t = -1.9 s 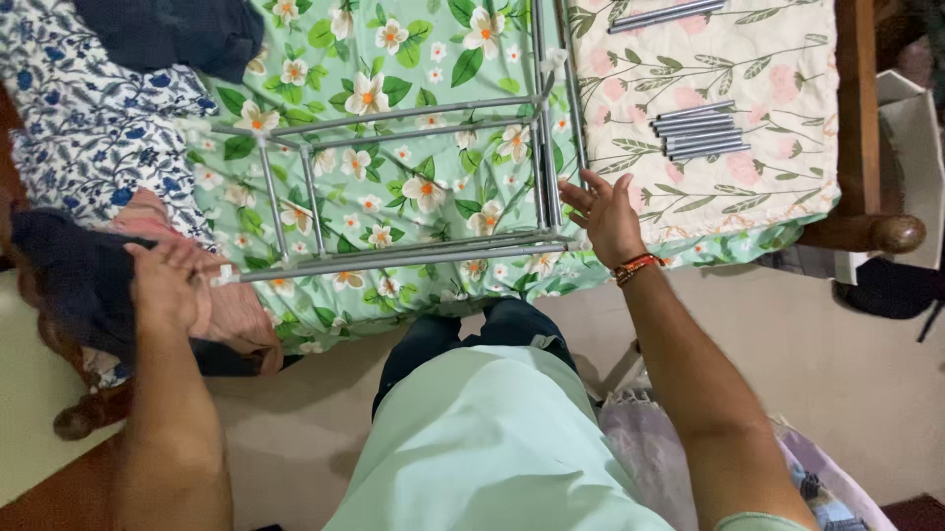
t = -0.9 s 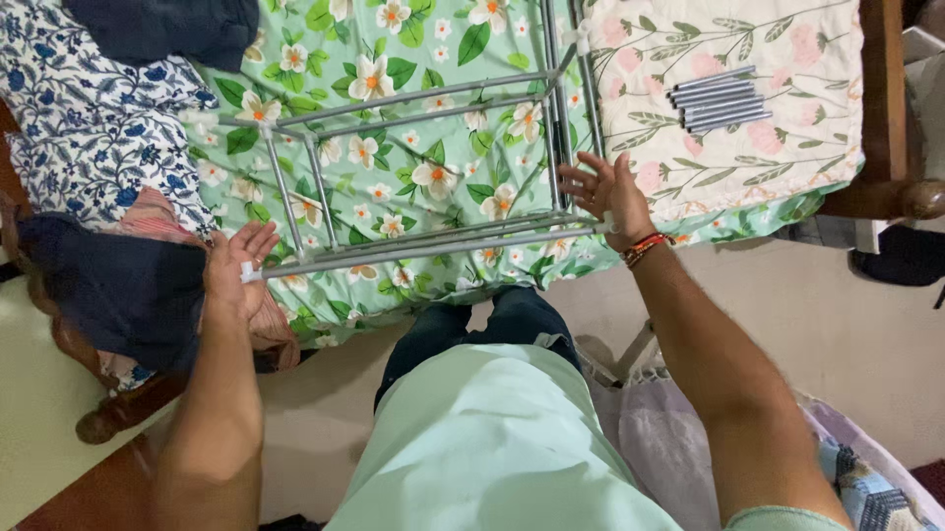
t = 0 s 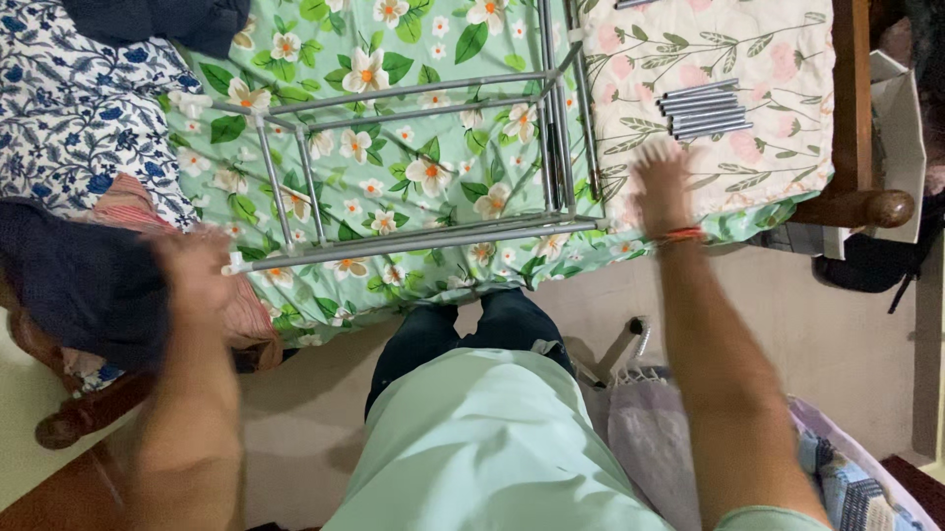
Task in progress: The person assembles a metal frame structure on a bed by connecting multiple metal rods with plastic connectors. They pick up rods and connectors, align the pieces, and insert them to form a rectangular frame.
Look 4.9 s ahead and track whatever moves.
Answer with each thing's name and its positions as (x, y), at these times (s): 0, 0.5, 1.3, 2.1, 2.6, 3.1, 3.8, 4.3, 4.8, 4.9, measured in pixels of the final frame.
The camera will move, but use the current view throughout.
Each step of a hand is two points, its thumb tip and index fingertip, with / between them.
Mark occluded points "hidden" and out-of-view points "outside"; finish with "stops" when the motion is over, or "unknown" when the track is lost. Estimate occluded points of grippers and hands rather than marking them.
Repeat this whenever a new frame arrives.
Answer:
metal rod frame with white connectors: (418, 165) (422, 165) (434, 164) (433, 158) (424, 150) (424, 150) (446, 147) (398, 133) stops
left hand: (138, 238)/(210, 222) (197, 215)/(253, 204) (186, 207)/(246, 195) (198, 202)/(248, 194) (193, 201)/(224, 197) (220, 193)/(249, 191) (245, 220)/(274, 219) stops
right hand: (695, 148)/(644, 139) (659, 148)/(618, 139) (685, 147)/(640, 138) (701, 136)/(669, 131) (486, 107)/(479, 115) (316, 54)/(320, 59) (310, 76)/(321, 77) (261, 72)/(265, 63) (261, 78)/(256, 66) (260, 78)/(256, 63)

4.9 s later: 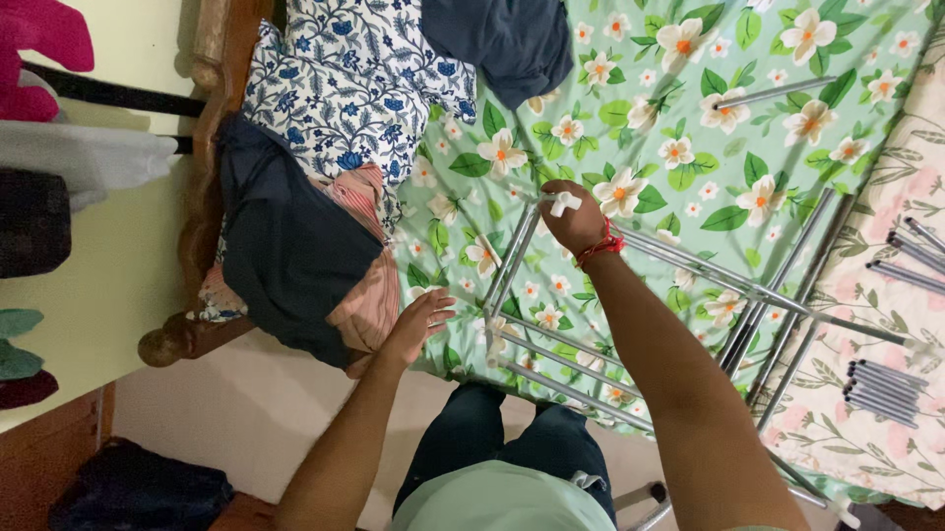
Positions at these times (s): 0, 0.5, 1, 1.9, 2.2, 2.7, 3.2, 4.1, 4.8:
metal rod frame with white connectors: (635, 317) (632, 315) (593, 316) stops
long metal rod: (800, 299) (800, 299) (800, 299) (800, 299) (800, 299) (800, 299) (785, 282) outside (700, 239)
left hand: (433, 294)/(447, 292) (432, 292)/(444, 290) (417, 313)/(429, 309) (519, 441)/(512, 430) (509, 423)/(503, 416) (487, 454)/(472, 454) (501, 473)/(484, 471) (519, 466)/(520, 467) (479, 202)/(468, 171)
right hand: (542, 203)/(546, 189) (547, 214)/(558, 182) (619, 283)/(627, 247) outside (844, 514)/(835, 497) (756, 413)/(758, 403) (733, 371)/(731, 361) outside (776, 368)/(781, 353)

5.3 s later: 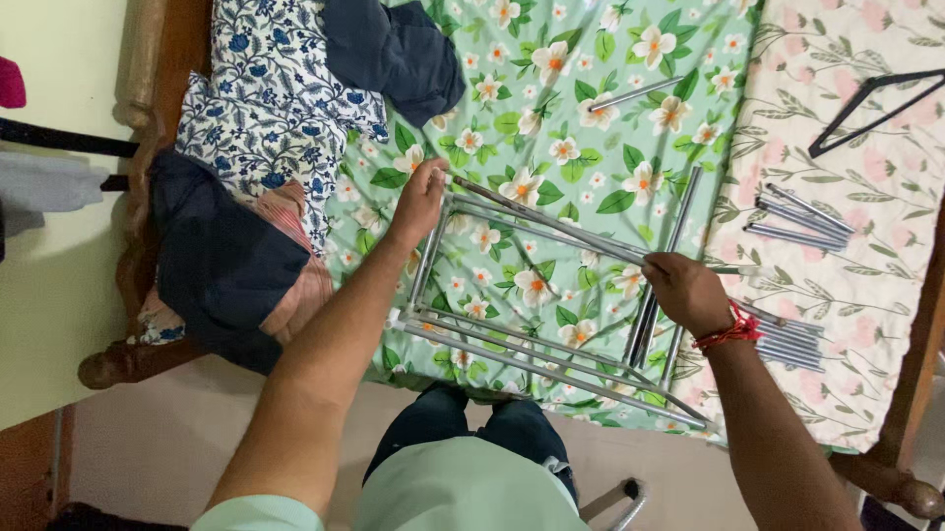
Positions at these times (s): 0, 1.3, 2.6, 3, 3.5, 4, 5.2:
long metal rod: (569, 233) (574, 230) (570, 233) (578, 223) (581, 234) (574, 235) (599, 242)
left hand: (441, 172)/(444, 163) (438, 182)/(439, 172) (433, 192)/(435, 180) (427, 184)/(430, 175) (429, 187)/(433, 174) (575, 246)/(595, 220) (632, 255)/(640, 247)
right hand: (646, 269)/(648, 262) (630, 239)/(630, 238) (683, 268)/(688, 254) (690, 257)/(700, 261) (692, 268)/(703, 265) (689, 273)/(698, 268) (766, 287)/(758, 276)

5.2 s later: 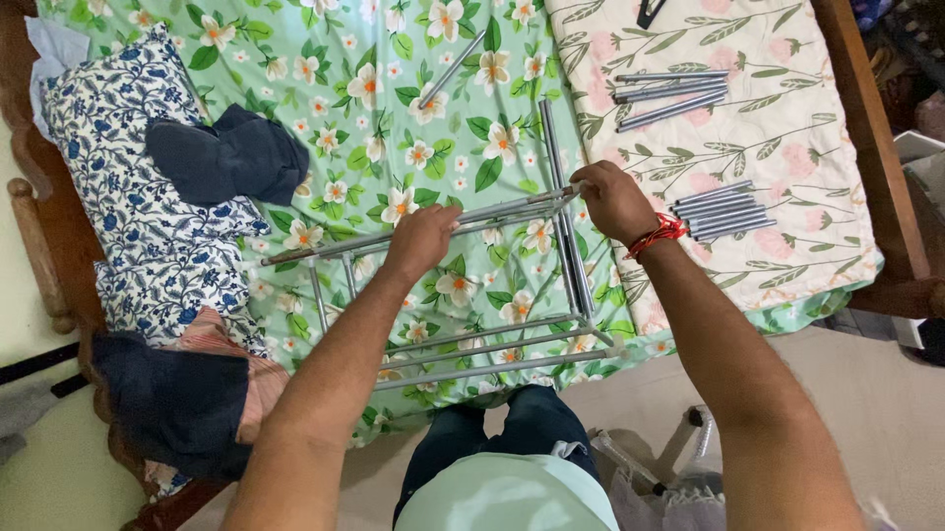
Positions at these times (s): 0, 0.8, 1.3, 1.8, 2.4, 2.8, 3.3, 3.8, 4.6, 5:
long metal rod: (428, 226) (423, 227) (429, 222) (419, 215) (399, 215) (394, 213) (399, 215) (437, 214) stops
left hand: (453, 224)/(458, 212) (451, 225)/(457, 215) (439, 224)/(438, 206) (185, 238)/(214, 229) (251, 235)/(263, 229) (253, 237)/(263, 230) (255, 239)/(258, 234) (229, 293)/(202, 288) (568, 325)/(569, 317) (588, 304)/(589, 300)
right hand: (584, 188)/(574, 180) (574, 192)/(569, 188) (570, 188)/(576, 175) (576, 175)/(577, 173) (567, 167)/(565, 173) (561, 169)/(560, 176) (566, 172)/(566, 168) (628, 239)/(628, 234) (671, 257)/(682, 249) (708, 235)/(718, 231)

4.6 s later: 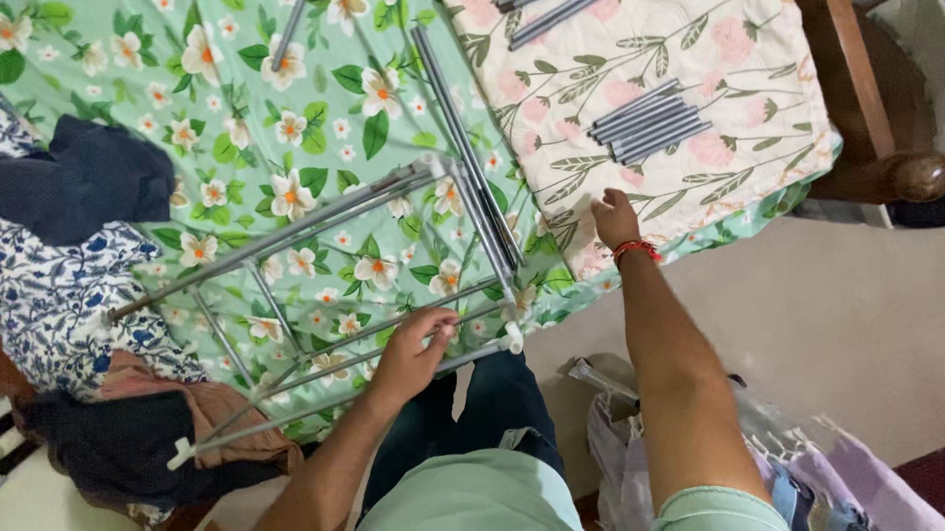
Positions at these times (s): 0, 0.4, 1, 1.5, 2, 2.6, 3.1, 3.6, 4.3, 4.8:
short metal rod: (558, 18) (558, 18) (558, 18) (574, 9) (567, 63) (691, 205) (311, 415) (126, 407) (121, 400) (127, 395)
left hand: (446, 329)/(450, 317) (469, 299)/(474, 291) (462, 289)/(465, 285) (432, 281)/(440, 280) (411, 294)/(419, 288) (289, 405)/(299, 387) (90, 459)/(100, 437) (105, 344)/(92, 321) (127, 286)/(123, 263) (124, 288)/(124, 268)
right hand: (593, 202)/(607, 190) (633, 168)/(646, 160) (519, 79)/(531, 61) (527, 47)/(527, 38) (543, 128)/(548, 122) (649, 227)/(656, 212) (318, 432)/(329, 396) (213, 439)/(221, 423) (192, 442)/(206, 435) (194, 445)/(206, 444)

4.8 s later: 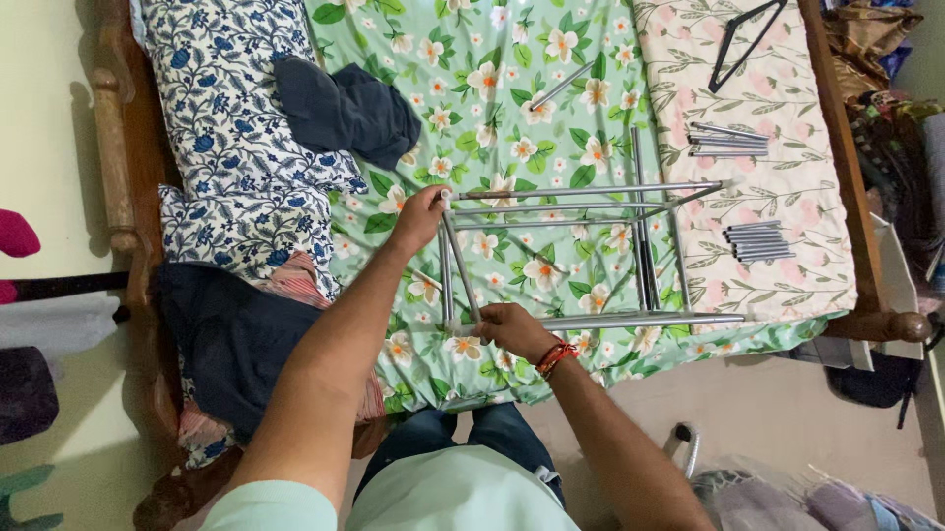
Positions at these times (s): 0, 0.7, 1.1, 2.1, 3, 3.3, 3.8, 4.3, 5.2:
short metal rod: (464, 267) (467, 265) (462, 259) (459, 255) (456, 252) stops
left hand: (444, 202)/(448, 189) (446, 200)/(450, 188) (445, 198)/(449, 186) (446, 197)/(450, 186) (446, 192)/(447, 180) (445, 192)/(447, 181) (445, 193)/(448, 179) (455, 267)/(460, 268) (459, 281)/(462, 276)
right hand: (480, 329)/(478, 334) (485, 323)/(478, 327) (478, 319)/(473, 322) (468, 318)/(469, 316) (462, 310)/(459, 310) (461, 310)/(460, 308) (461, 310)/(462, 309) (464, 309)/(466, 304) (471, 329)/(469, 326)

